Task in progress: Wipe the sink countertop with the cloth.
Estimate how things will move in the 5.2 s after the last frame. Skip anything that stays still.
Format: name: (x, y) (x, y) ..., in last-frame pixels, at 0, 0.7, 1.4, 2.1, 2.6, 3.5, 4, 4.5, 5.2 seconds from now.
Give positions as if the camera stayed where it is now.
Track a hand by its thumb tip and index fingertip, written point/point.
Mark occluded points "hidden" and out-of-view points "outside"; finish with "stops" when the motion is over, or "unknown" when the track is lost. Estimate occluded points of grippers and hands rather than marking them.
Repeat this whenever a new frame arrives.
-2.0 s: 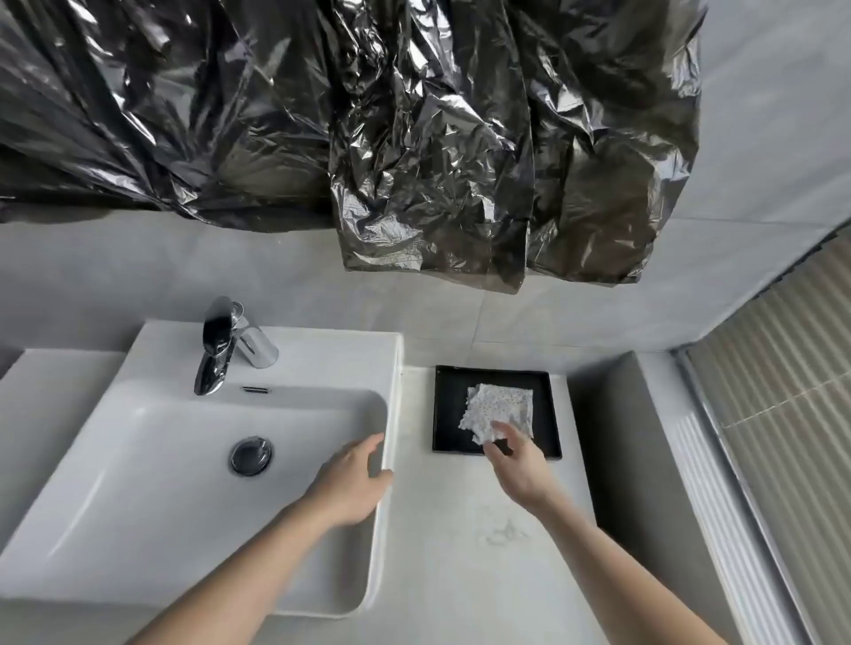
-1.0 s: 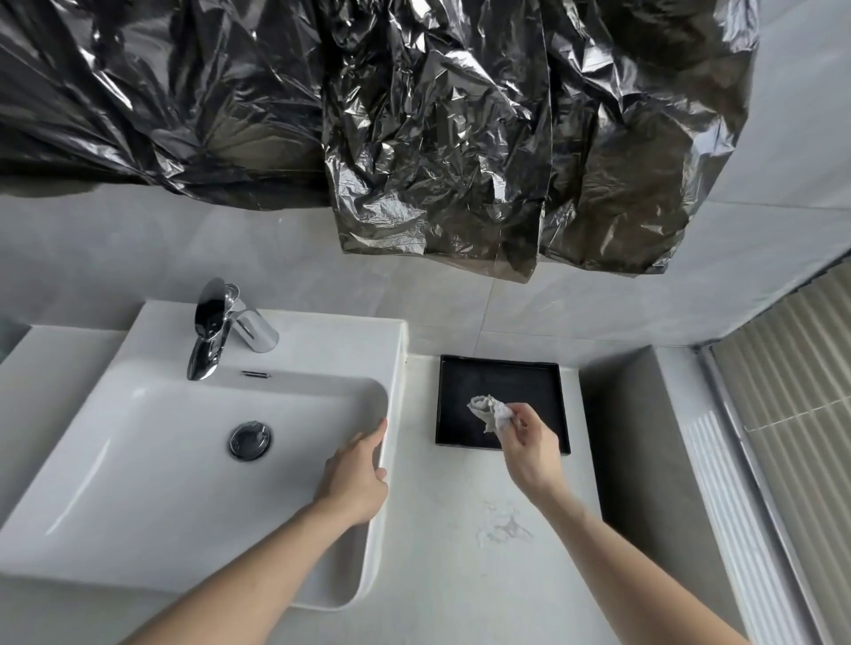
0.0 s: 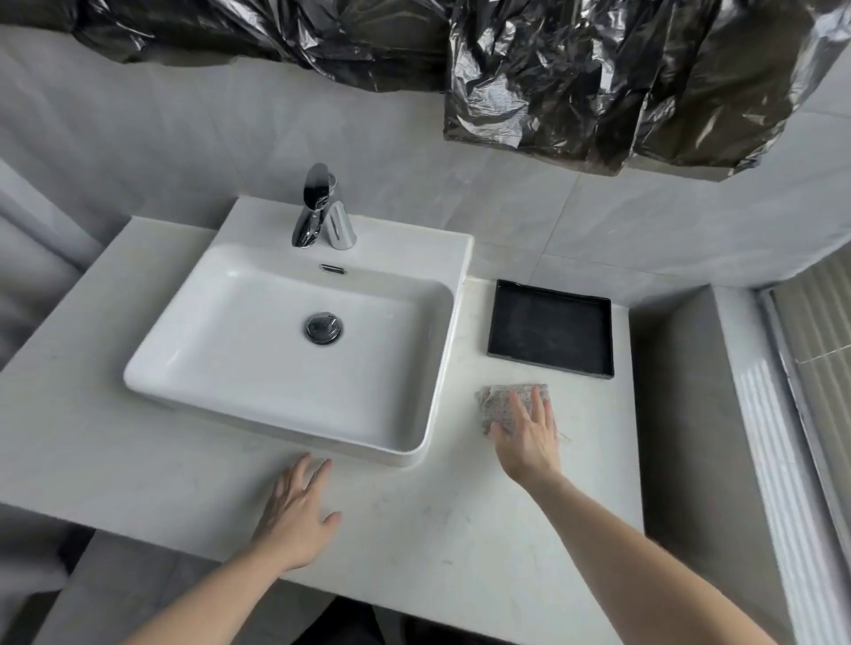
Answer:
small grey cloth: (512, 406) (501, 429) (585, 413) (571, 408) (463, 408) (458, 442) (579, 466) (532, 478) (464, 507)
left hand: (341, 507)/(326, 457) (356, 524)/(332, 470) (356, 516)/(331, 465) stops
right hand: (498, 424)/(514, 392) (467, 447)/(491, 416) (560, 422)/(577, 396) (559, 425)/(564, 398) (459, 424)/(451, 400) (449, 466)/(445, 432) (573, 485)/(576, 451) (510, 490)/(518, 454) (447, 523)/(450, 484)

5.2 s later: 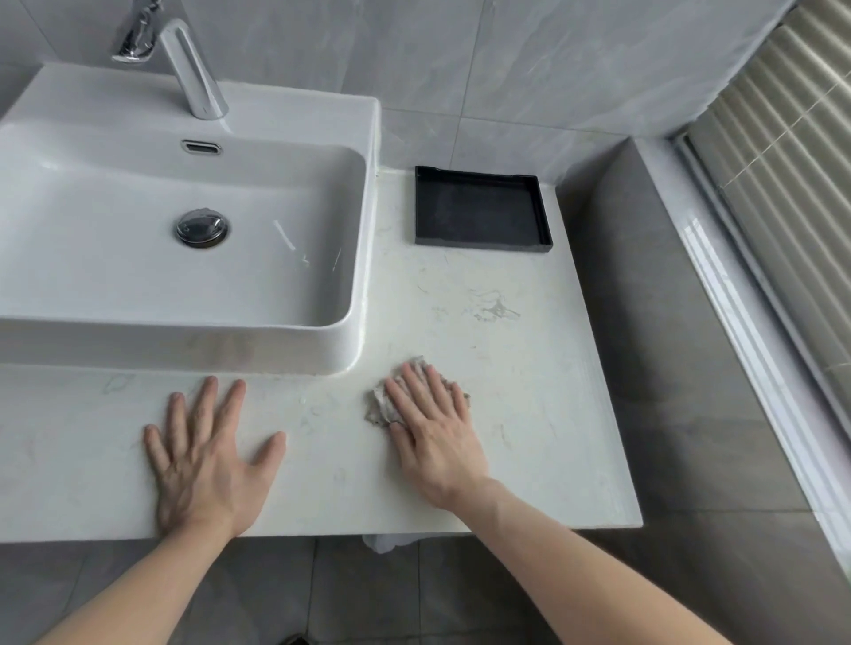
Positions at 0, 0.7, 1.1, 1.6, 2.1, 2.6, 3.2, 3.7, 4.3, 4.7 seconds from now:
small grey cloth: (414, 395) (395, 408) (568, 420) (401, 446) (605, 465) (375, 485) (529, 395) (362, 474) (292, 478) (442, 440)
left hand: (275, 434)/(233, 386) (275, 434)/(235, 386) (275, 434)/(233, 386) (275, 435)/(232, 386) (275, 437)/(234, 387) (274, 436)/(235, 388) (266, 439)/(233, 388) (237, 453)/(236, 397) (17, 453)/(18, 405) outside
right hand: (396, 417)/(393, 374) (376, 429)/(374, 391) (558, 440)/(559, 408) (380, 477)/(384, 425) (596, 489)/(606, 451) (350, 524)/(350, 464) (498, 403)/(522, 368) (345, 506)/(344, 452) (266, 510)/(279, 453) (417, 462)/(442, 419)

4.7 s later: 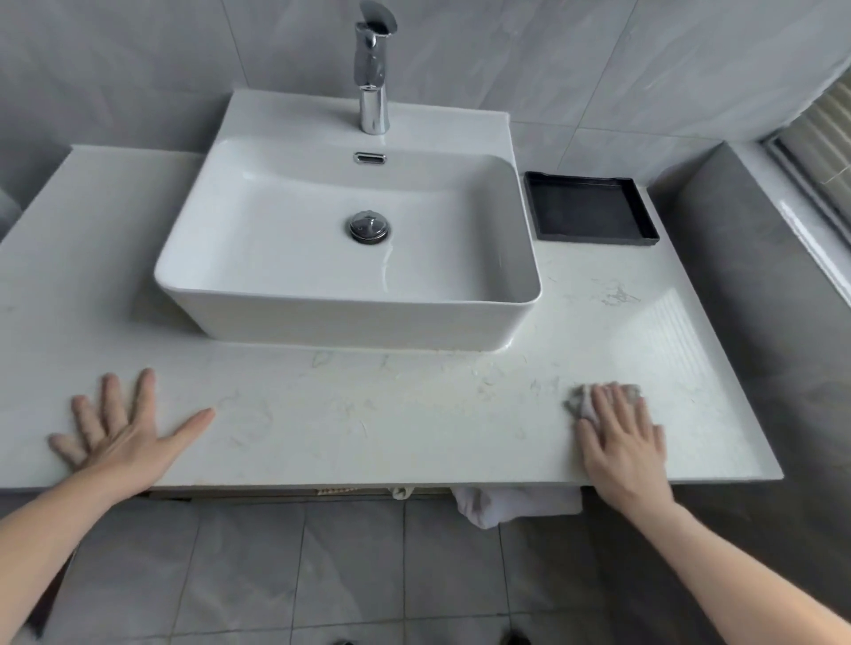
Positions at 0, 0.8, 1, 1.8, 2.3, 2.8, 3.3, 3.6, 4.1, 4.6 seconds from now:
small grey cloth: (605, 404) (406, 430) (521, 419) (395, 422) (271, 437) (441, 416) (376, 386) (456, 360) (421, 361) (366, 361)
left hand: (211, 409)/(152, 375) (223, 423)/(149, 370) (223, 418)/(146, 369) (209, 419)/(137, 365) (103, 479)/(110, 395) (111, 465)/(116, 388) (130, 455)/(89, 372) (132, 457)/(90, 376) (128, 456)/(89, 372) (121, 455)/(82, 373)
right hand: (586, 423)/(599, 387) (392, 462)/(398, 414) (504, 442)/(523, 404) (377, 447)/(404, 407) (240, 457)/(285, 415) (421, 430)/(454, 402) (360, 414)/(372, 368) (470, 393)/(444, 345) (397, 377)/(435, 353) (371, 397)/(372, 350)

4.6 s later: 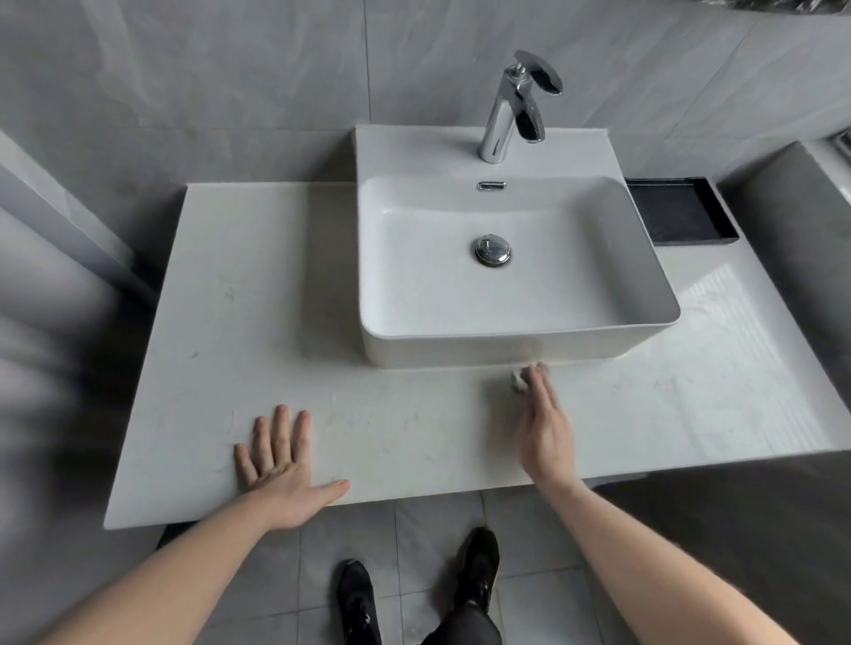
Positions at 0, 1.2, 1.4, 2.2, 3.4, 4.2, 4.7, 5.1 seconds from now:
small grey cloth: (527, 380) (522, 390) (435, 404) (415, 418) (251, 384) (296, 321) (253, 315) (220, 292)
left hand: (350, 480)/(296, 412) (316, 470)/(298, 410) (227, 448)/(225, 411) (129, 423)/(147, 424) (129, 423)/(154, 434) (126, 422)/(153, 434) (119, 421)/(146, 443) (118, 419)/(148, 433)
right hand: (538, 412)/(531, 370) (507, 408)/(524, 379) (418, 426)/(439, 391) (388, 432)/(422, 404) (238, 408)/(251, 368) (275, 343)/(297, 314) (247, 334)/(251, 305) (206, 318)/(217, 287)

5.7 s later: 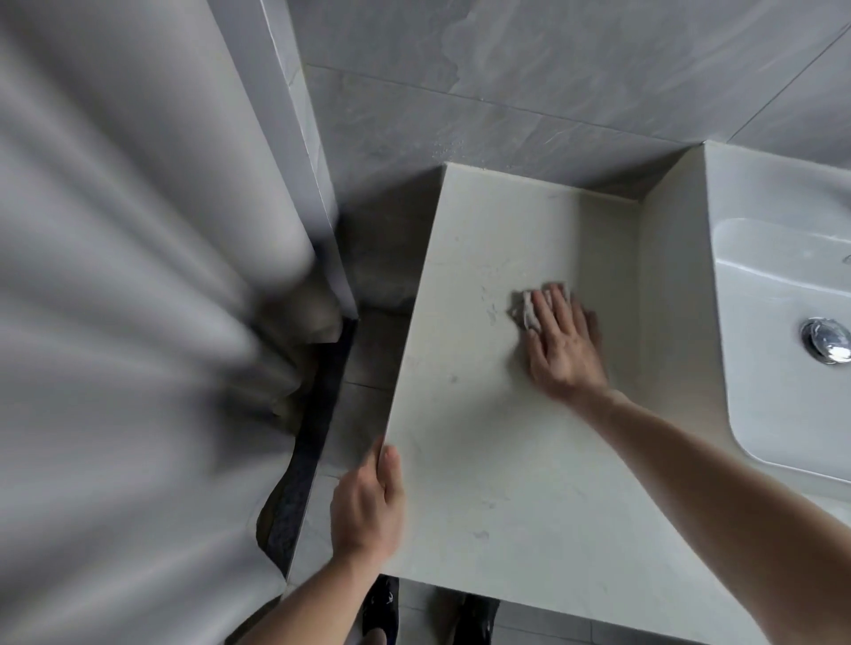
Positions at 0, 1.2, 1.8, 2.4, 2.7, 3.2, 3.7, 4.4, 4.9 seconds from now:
small grey cloth: (543, 309) (437, 214) (584, 206) (502, 201) (600, 213) (439, 247) (579, 228) (537, 249) (481, 289)
left hand: (390, 447)/(394, 453) (389, 445)/(388, 470) (390, 442)/(386, 466) (393, 444)/(388, 434) (391, 445)/(389, 444) (391, 448)/(390, 459) stops
right hand: (531, 332)/(535, 298) (422, 233)/(423, 206) (548, 224)/(570, 222) (490, 219)/(503, 190) (574, 228)/(597, 223) (427, 269)/(430, 233) (557, 244)/(582, 225) (533, 267)/(534, 237) (480, 318)/(482, 280)

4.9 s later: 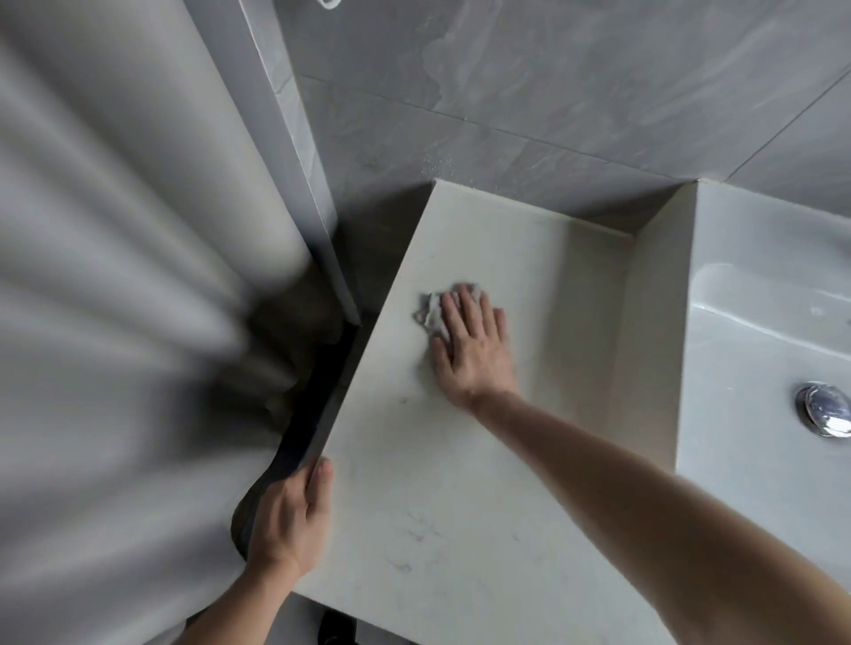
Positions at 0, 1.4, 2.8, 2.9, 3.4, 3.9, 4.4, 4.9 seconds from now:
small grey cloth: (447, 310) (456, 397) (381, 416) (363, 482) (438, 335) (386, 521) (537, 471) (540, 507)
right hand: (440, 340)/(450, 301) (452, 429)/(453, 382) (374, 452)/(378, 399) (364, 519)/(359, 459) (425, 363)/(438, 323) (381, 563)/(381, 498) (526, 499)/(544, 453) (541, 538)/(553, 491)

